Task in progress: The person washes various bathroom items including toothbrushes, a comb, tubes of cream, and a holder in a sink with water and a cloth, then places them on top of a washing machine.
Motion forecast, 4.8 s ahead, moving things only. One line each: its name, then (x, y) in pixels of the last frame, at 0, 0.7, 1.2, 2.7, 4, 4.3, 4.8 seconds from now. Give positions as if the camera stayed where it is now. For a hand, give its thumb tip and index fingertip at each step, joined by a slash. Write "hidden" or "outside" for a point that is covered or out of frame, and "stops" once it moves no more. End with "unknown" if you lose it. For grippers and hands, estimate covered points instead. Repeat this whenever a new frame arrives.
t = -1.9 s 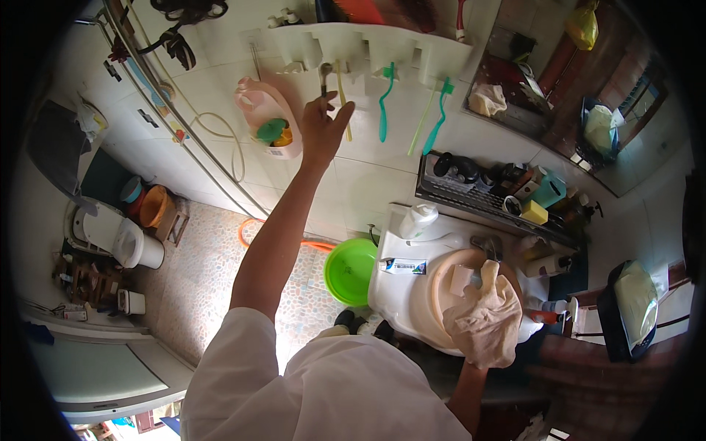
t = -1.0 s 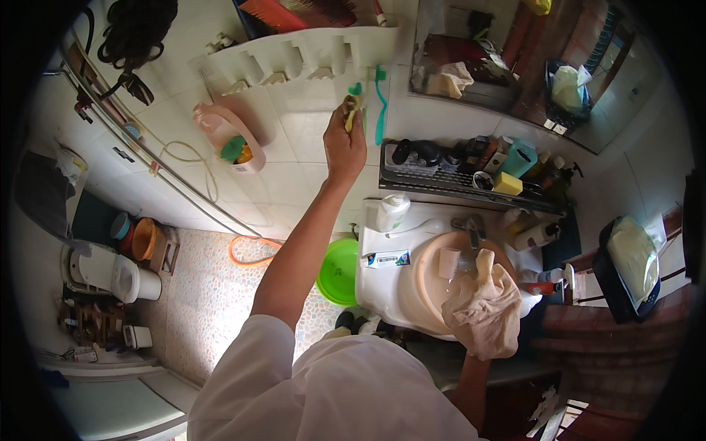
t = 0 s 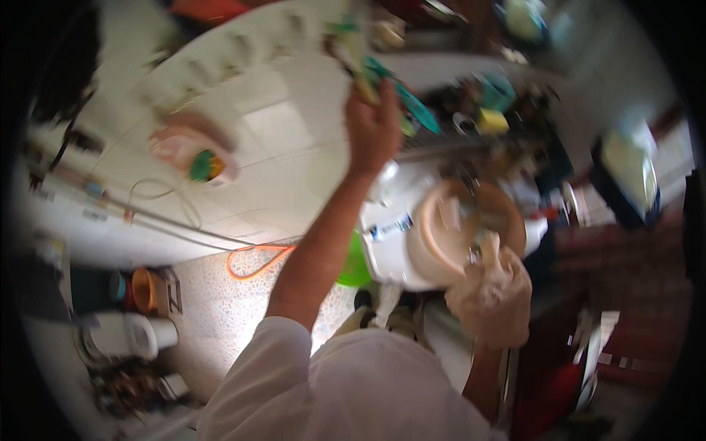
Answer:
bunch of toothbrushes: (377, 84) (563, 336) (560, 359) (547, 359) stops
beige cloth: hidden hidden hidden hidden (523, 323) (507, 331) (522, 363)
dark red hairbrush, tube and toothbrush bunch: (245, 3) (245, 3) (245, 3) (245, 3) (592, 182) (582, 322) (575, 347)
left hand: (387, 85)/(393, 89) (547, 335)/(552, 328) (552, 353)/(558, 347) (334, 31)/(254, 22) (590, 194)/(598, 166) (580, 341)/(595, 322) (569, 354)/(582, 341)

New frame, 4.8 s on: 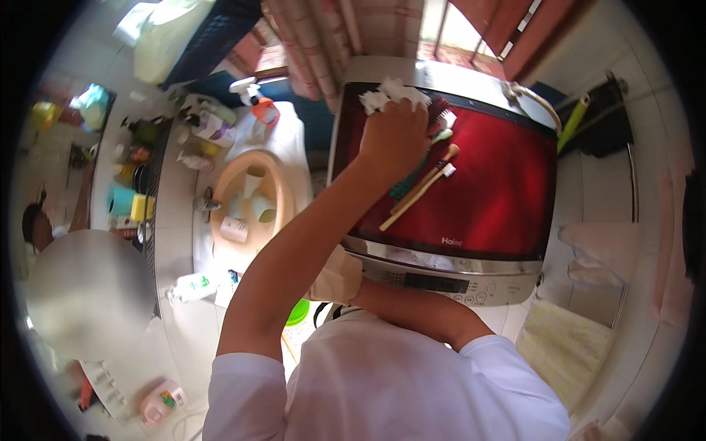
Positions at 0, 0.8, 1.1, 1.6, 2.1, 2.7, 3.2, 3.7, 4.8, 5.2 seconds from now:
beige cloth: (336, 276) (237, 310) (220, 317) (217, 305) (222, 293) (280, 273) (327, 280) (305, 282) (265, 106) (336, 74)
dark red hairbrush, tube and toothbrush bunch: (437, 116) (394, 143) stops
red comb: (86, 391) (86, 391) (86, 391) (78, 380) (54, 365) (167, 182) (380, 117) (374, 117) stops
pink plaid curtain: (331, 44) (331, 44) (331, 44) (331, 44) (331, 44) (331, 44) (331, 44) (331, 44) (331, 44) (326, 21)
left hand: (425, 144)/(415, 113) (202, 309)/(171, 295) (123, 367)/(111, 376) (81, 366)/(88, 376) unknown
right hand: (295, 246)/(271, 248) (225, 319)/(213, 299) (212, 333)/(199, 310) (210, 314)/(198, 295) (213, 302)/(198, 280) (254, 275)/(254, 274) (291, 245)/(268, 252) (269, 283)/(264, 272) (407, 20)/(403, 20) (342, 13)/(328, 20)

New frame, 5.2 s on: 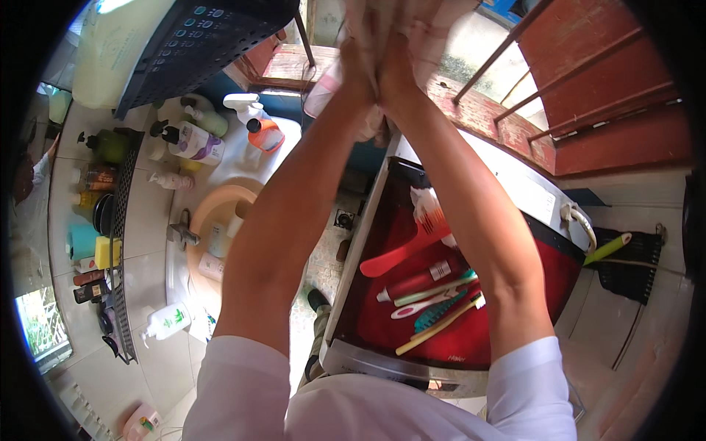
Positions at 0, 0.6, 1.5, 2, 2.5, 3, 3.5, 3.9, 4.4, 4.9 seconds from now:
beige cloth: (370, 119) (377, 136) (243, 274) (262, 318) (261, 350) (249, 350) (221, 340) (222, 362) (193, 380) (186, 364)
pink plaid curtain: (381, 39) (337, 73) (346, 65) (343, 53) (374, 43) (305, 25) stops
left hand: (358, 29)/(359, 28) (406, 148)/(392, 112) (229, 267)/(244, 255) (247, 308)/(260, 299) (238, 341)/(247, 329) (229, 340)/(243, 332) (132, 419)/(125, 413) unknown
right hand: (401, 31)/(377, 33) (399, 31)/(384, 38) (405, 68)/(414, 54) outside outside (288, 310)/(278, 247) (219, 339)/(208, 323) (221, 359)/(210, 343) (188, 380)/(176, 356) (177, 368)/(160, 336)

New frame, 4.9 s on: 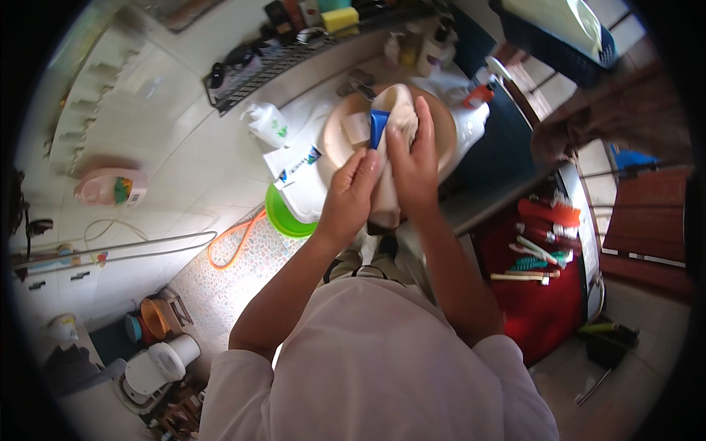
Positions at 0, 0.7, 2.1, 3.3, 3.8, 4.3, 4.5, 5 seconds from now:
beige cloth: (395, 138) (420, 155) (438, 248) (350, 177) (362, 181) (355, 202) (351, 228) (437, 271)
blue and black tube: (379, 154) (403, 210) (539, 295) hidden hidden (536, 296) stops
small bottle of yellow liquid: (71, 96) (71, 96) (71, 96) (71, 96) (88, 72) (117, 40) (326, 64) (571, 260)
left hand: (370, 154)/(384, 145) (384, 184)/(412, 202) (520, 303)/(535, 287) (90, 104)/(82, 110) (70, 80)/(66, 104) (86, 33)/(92, 25) (313, 25)/(307, 30) (584, 267)/(582, 255)
right hand: (387, 131)/(404, 101) (429, 133)/(433, 115) (435, 231)/(428, 221) (374, 138)/(341, 141) (371, 150)/(348, 146) (362, 170)/(360, 179) (352, 206)/(353, 208) (452, 252)/(435, 240)

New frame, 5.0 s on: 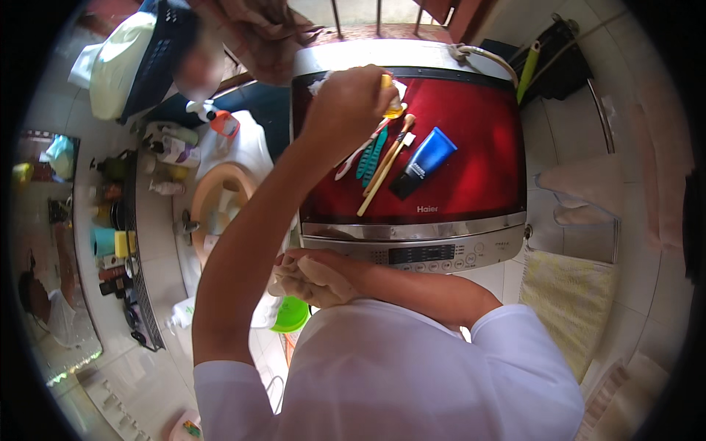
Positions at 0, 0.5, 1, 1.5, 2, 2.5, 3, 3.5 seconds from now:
beige cloth: (312, 280) (345, 272) (273, 309) (264, 333) (251, 328) (255, 331) (252, 356) (286, 318)
small bottle of yellow liquid: (390, 99) (443, 90) (433, 100) stops
packaged toothbrushes: outside outside outside outside outside outside outside (276, 197)
left hand: (391, 91)/(378, 86) (449, 95)/(434, 88) (176, 294)/(157, 291) outside (122, 440)/outside (119, 440)/outside (102, 436)/(101, 439) (253, 150)/(248, 152)
right hand: (298, 259)/(283, 269) (310, 261)/(289, 265) (256, 303)/(247, 302) (253, 333)/(246, 331) (228, 314)/(228, 327) (230, 316)/(232, 327) (230, 340)/(234, 347) (275, 303)/(268, 311)

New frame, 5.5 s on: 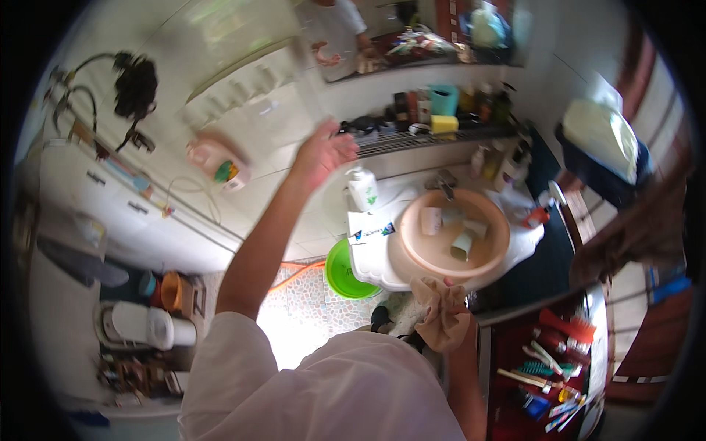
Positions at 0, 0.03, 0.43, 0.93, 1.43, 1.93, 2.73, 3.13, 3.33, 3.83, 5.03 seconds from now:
beige cloth: (440, 313) (436, 310) (410, 285) (396, 266) (387, 268) (387, 257) (452, 255) (469, 214) (460, 212) (454, 223) (432, 239)
white toothbrush holder: (243, 88) (243, 88) (243, 88) (251, 80) (250, 76) (229, 64) (406, 209) (422, 195) (399, 200) (399, 217) (373, 245)
left hand: (329, 121)/(340, 128) (302, 114)/(314, 121) (236, 97)/(226, 81) (243, 81)/(244, 69) (241, 72)/(239, 59) (212, 54)/(210, 40) (404, 214)/(403, 212) (402, 234)/(394, 203) (390, 209)/(395, 196) (378, 218)/(379, 213) (330, 225)/(324, 225)
right hand: (449, 297)/(446, 282) (443, 293)/(439, 279) (417, 264)/(401, 258) (404, 242)/(390, 238) (397, 256)/(394, 242) (396, 245)/(391, 229) (472, 223)/(458, 212) (468, 237)/(472, 214) (448, 249)/(462, 217) (448, 255)/(459, 224) (424, 271)/(433, 239)

